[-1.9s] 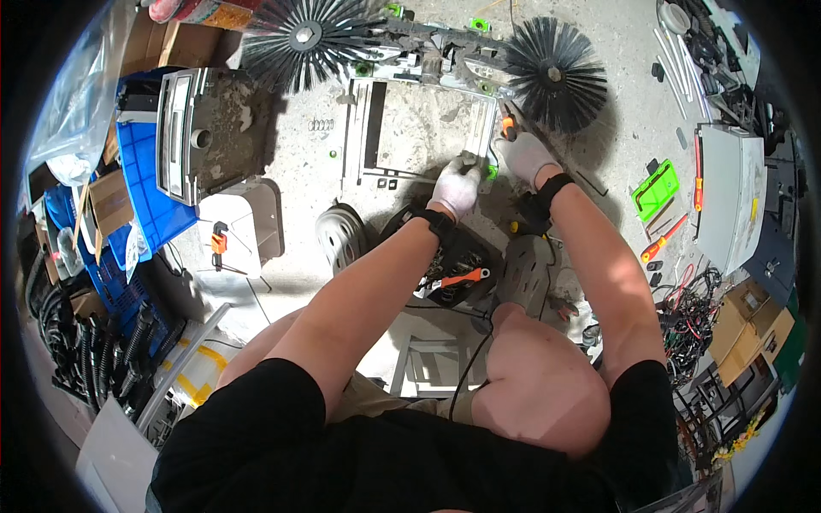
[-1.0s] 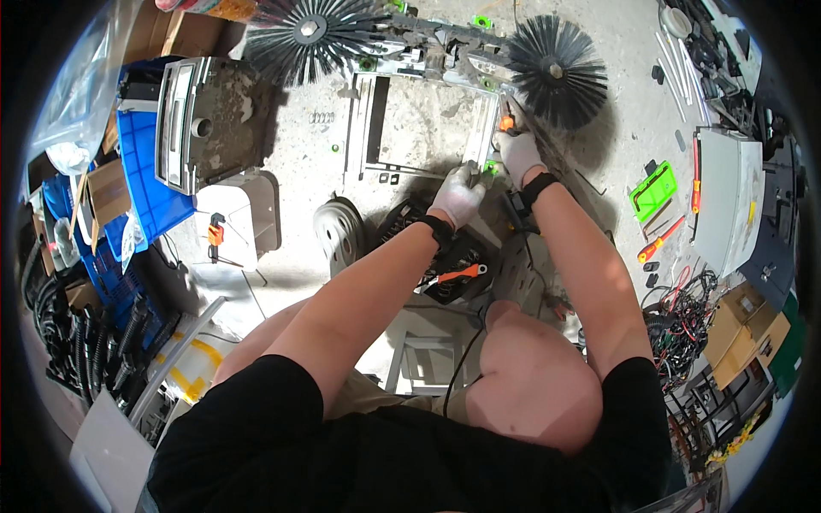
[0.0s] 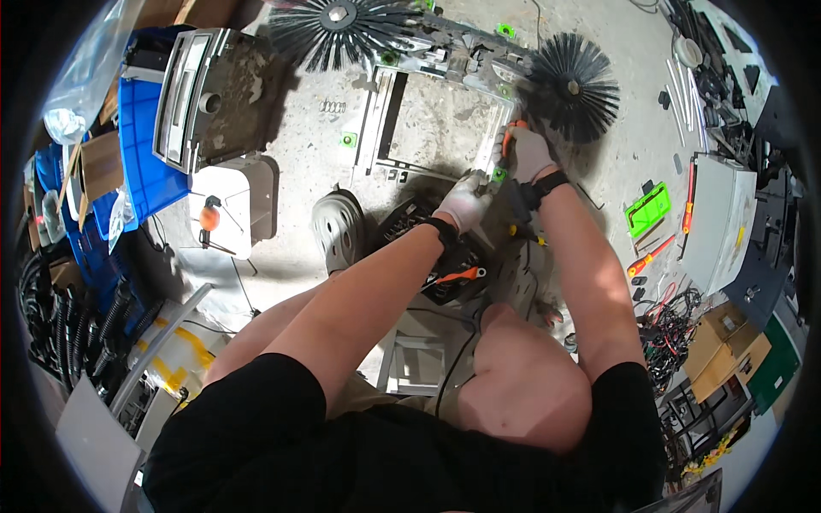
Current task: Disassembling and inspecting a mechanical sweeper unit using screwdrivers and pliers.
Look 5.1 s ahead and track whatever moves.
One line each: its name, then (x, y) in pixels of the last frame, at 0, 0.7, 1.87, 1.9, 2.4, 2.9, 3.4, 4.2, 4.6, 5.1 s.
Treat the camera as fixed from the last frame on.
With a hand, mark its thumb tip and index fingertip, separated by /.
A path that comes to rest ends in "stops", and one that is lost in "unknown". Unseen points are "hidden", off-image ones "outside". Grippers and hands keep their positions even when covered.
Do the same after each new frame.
orange-handled pliers: (516, 128) (466, 114) (435, 131) (439, 129) (472, 116) (477, 115) (490, 112) (496, 112) (479, 117) (483, 110)
long metal linkage arm: (543, 152) (543, 152) (543, 209) (544, 213) (532, 201) (515, 203) (549, 196) stops
sweeper frame with two round brushes: (454, 62) (432, 57) (455, 52) stops
left hand: (490, 194)/(488, 186) (393, 170)/(395, 162) (428, 151)/(422, 143) (429, 147)/(422, 139) (472, 135)/(459, 124) (473, 133)/(465, 118) (486, 129)/(476, 117) (495, 130)/(483, 113) (481, 134)/(469, 117) (487, 120)/(475, 113)
right hand: (509, 126)/(503, 128) (430, 116)/(436, 121) (565, 260)/(573, 231) (564, 262)/(570, 232) (556, 238)/(555, 207) (536, 237)/(525, 208) (586, 220)/(567, 200) (589, 218)/(568, 197) (587, 224)/(568, 201) (585, 229)/(567, 203)

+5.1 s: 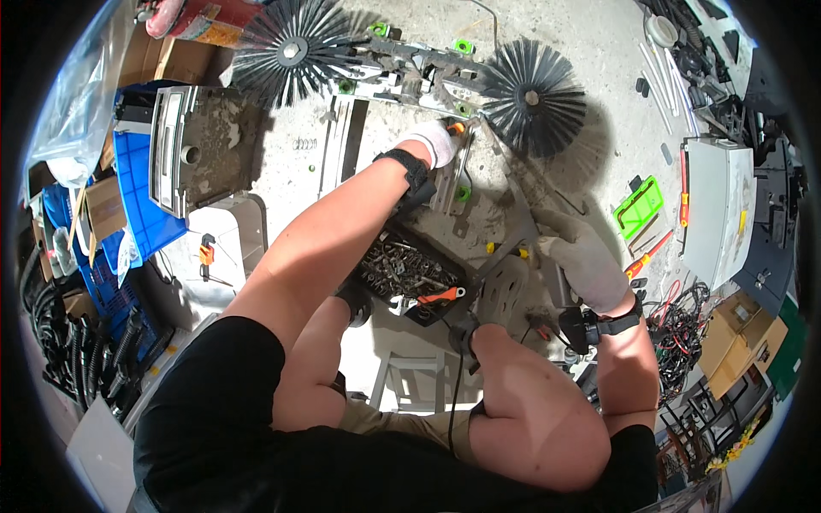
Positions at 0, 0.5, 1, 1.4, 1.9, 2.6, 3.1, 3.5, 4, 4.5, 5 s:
orange-handled pliers: (457, 128) (453, 132) (450, 134) (446, 135) (443, 132) (447, 128) (433, 118) (442, 130) stops
long metal linkage arm: (523, 212) (517, 222) (520, 225) (518, 227) (512, 224) (511, 224) (497, 225) (508, 224) stops
left hand: (461, 139)/(450, 132) (456, 142)/(445, 137) (449, 141)/(441, 129) (442, 140)/(437, 128) (437, 141)/(435, 128) (434, 157)/(429, 151) (410, 149)/(407, 147) (451, 143)/(436, 134) (447, 142)/(440, 131) (443, 145)/(431, 144) (442, 138)/(436, 128)
right hand: (547, 246)/(533, 219) (533, 252)/(522, 227) (535, 268)/(526, 238) (531, 265)/(525, 249) (526, 268)/(517, 244) (518, 263)/(512, 239) (505, 259)/(499, 232) (518, 263)/(513, 236) (514, 272)/(512, 237) (507, 267)/(507, 264) (513, 268)/(512, 238)

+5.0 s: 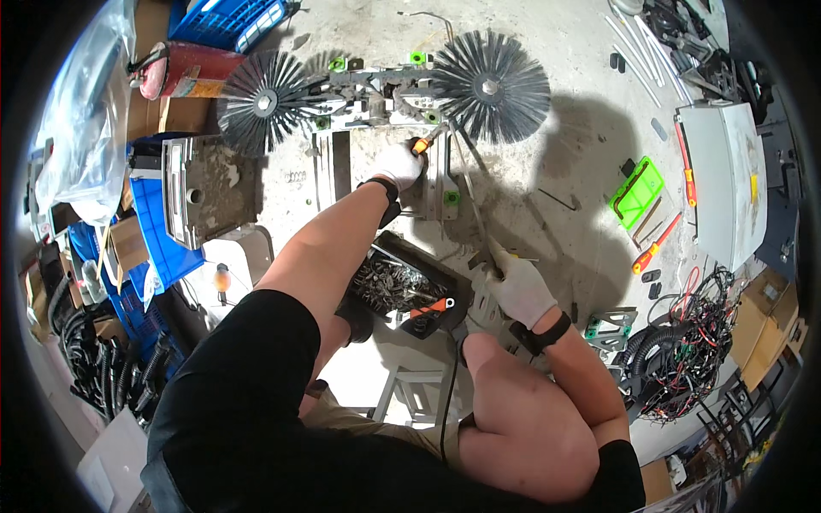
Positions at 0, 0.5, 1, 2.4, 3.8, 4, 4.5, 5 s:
orange-handled pliers: (421, 145) (419, 143) (406, 154) (386, 183) (415, 151) (430, 139) stops
left hand: (421, 154)/(416, 145) (416, 154)/(413, 150) (409, 166)/(398, 168) (377, 197)/(374, 196) (419, 168)/(425, 162) (430, 154)/(432, 156) (434, 145)/(431, 145) (444, 138)/(435, 136)
right hand: (494, 274)/(492, 243) (491, 271)/(489, 253) (489, 268)/(491, 260) (486, 268)/(488, 245) (483, 260)/(486, 239) (480, 273)/(481, 255) (498, 254)/(488, 255) (500, 256)/(492, 259)

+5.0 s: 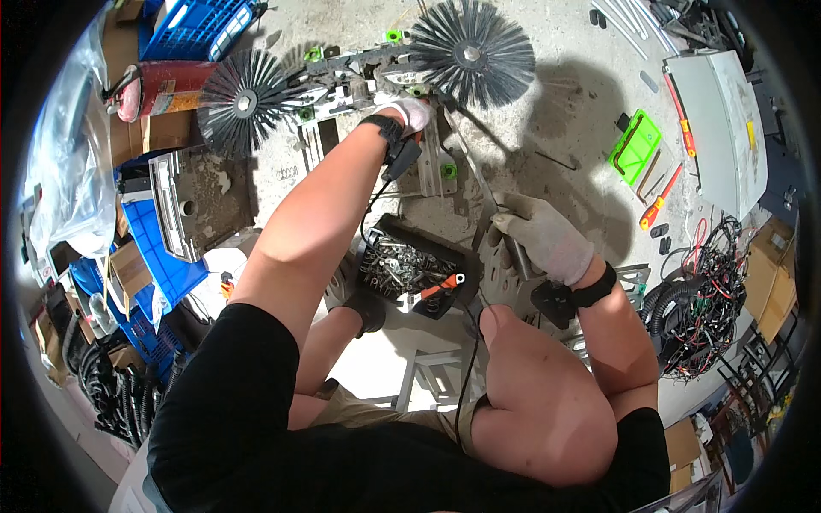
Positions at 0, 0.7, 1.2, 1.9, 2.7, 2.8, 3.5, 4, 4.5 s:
orange-handled pliers: (415, 114) (418, 116) (410, 120) (403, 119) (453, 182) (423, 189) (544, 186) (587, 153) (555, 184)
long metal linkage arm: (486, 190) (485, 191) (485, 190) (494, 199) (491, 190) (495, 189) (500, 195) (529, 172) (515, 187)
left hand: (426, 113)/(417, 113) (430, 125)/(418, 133) (414, 131)/(396, 119) (410, 128)/(403, 118) (454, 191)/(461, 182) (429, 200)/(435, 189) (418, 128)/(416, 126) (412, 108)/(409, 105) (412, 109)/(406, 99)
right hand: (500, 220)/(492, 226) (500, 219)/(489, 223) (507, 221)/(490, 213) (508, 241)/(496, 221) (508, 221)/(497, 207) (506, 217)/(496, 202) (542, 225)/(551, 195) (578, 198)/(577, 166) (552, 230)/(556, 199)

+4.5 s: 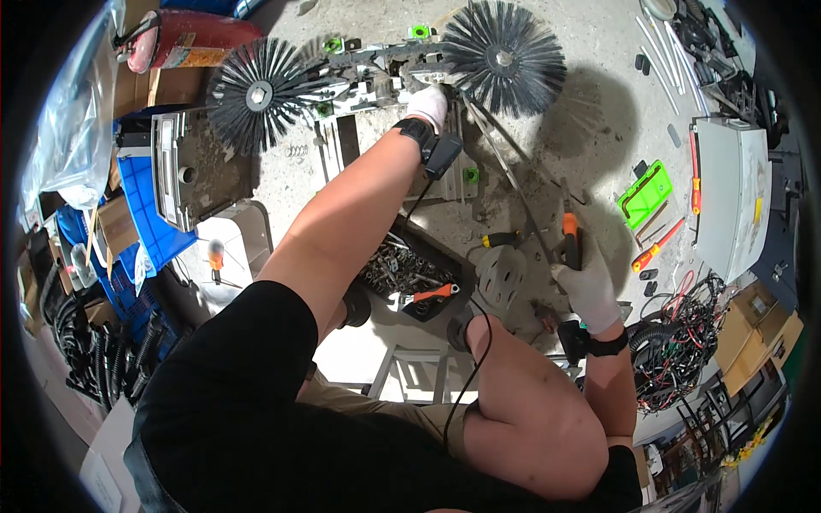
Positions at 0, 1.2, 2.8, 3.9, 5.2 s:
orange-handled pliers: (570, 224) (558, 229) (598, 232) (531, 257) (584, 433)
long metal linkage arm: (531, 218) (527, 227) (553, 235) (531, 215) (488, 481)
left hand: (441, 111)/(437, 98) (453, 82)/(445, 91) (512, 142)/(525, 144) (453, 100)/(445, 101) (237, 459)/(236, 433)
right hand: (557, 268)/(567, 238) (554, 266)/(548, 252) (580, 284)/(580, 242) (533, 283)/(541, 253) (588, 433)/(601, 438)

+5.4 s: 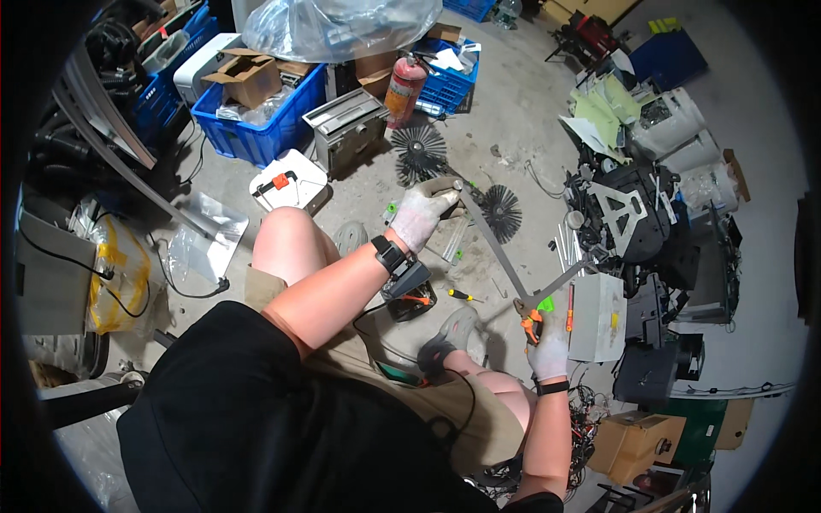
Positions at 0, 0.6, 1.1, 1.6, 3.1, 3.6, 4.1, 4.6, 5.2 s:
orange-handled pliers: (532, 322) (501, 316) (509, 322) (516, 321) (706, 403) (632, 321) (489, 196) (462, 156) (464, 154)
long metal linkage arm: (516, 282) (480, 285) (489, 299) (502, 297) (722, 369) (529, 300) (502, 267) (502, 267) (505, 252)
left hand: (454, 195)/(461, 186) (429, 202)/(422, 197) (447, 224)/(440, 218) (402, 298)/(393, 293) (412, 278)/(409, 276) (471, 227)/(472, 228) (482, 181)/(492, 194) (454, 139)/(465, 148) (456, 137)/(464, 145)
right hand: (535, 335)/(543, 312) (512, 334)/(516, 314) (520, 342)/(524, 323) (518, 342)/(528, 325) (699, 369)/(703, 370) (614, 313)/(612, 312) (477, 229)/(481, 218) (452, 304)/(453, 304) (460, 272)/(456, 274)

